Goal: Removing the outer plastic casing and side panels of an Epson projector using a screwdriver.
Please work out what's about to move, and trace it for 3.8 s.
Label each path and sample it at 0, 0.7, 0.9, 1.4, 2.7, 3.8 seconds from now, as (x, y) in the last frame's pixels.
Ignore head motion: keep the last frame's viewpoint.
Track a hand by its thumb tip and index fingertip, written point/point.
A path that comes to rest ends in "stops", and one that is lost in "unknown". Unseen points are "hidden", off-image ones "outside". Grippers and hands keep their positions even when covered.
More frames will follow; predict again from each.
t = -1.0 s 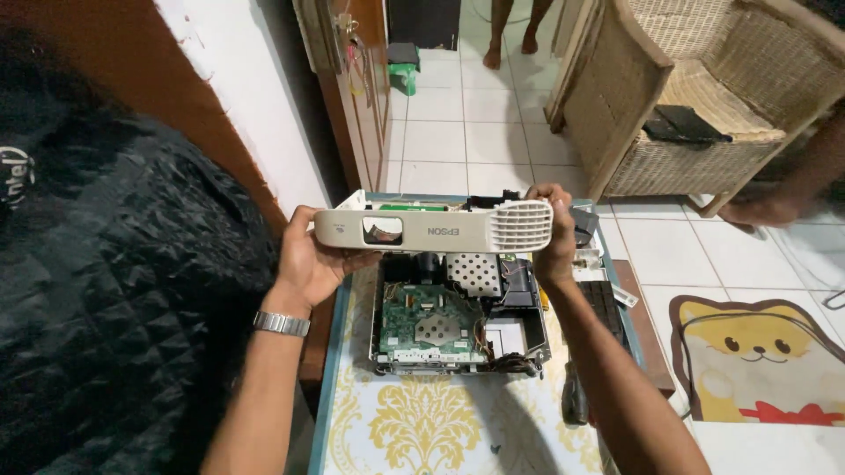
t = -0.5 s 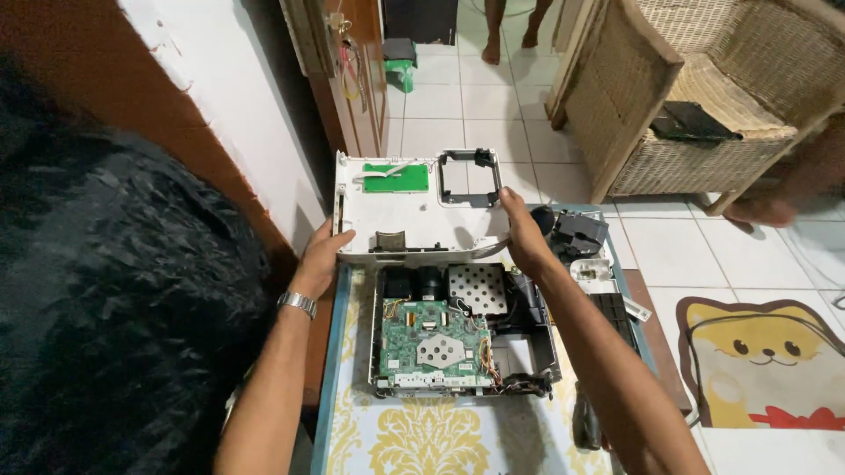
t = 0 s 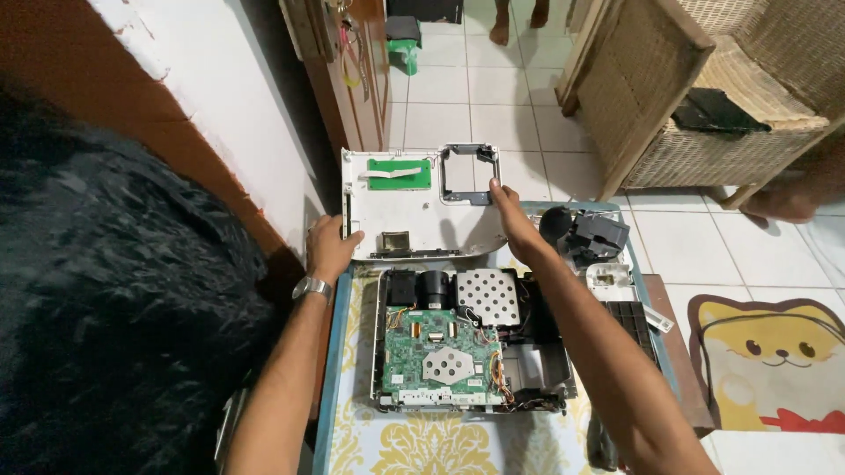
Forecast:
left hand: (364, 233)/(346, 223) (363, 232)/(342, 218) (359, 246)/(338, 229) (412, 389)/(379, 349) (417, 415)/(384, 369) (418, 412)/(383, 366)
right hand: (491, 174)/(505, 188) (480, 204)/(513, 199) (499, 225)/(527, 209) (534, 415)/(557, 372) (533, 431)/(544, 386) (535, 430)/(545, 388)

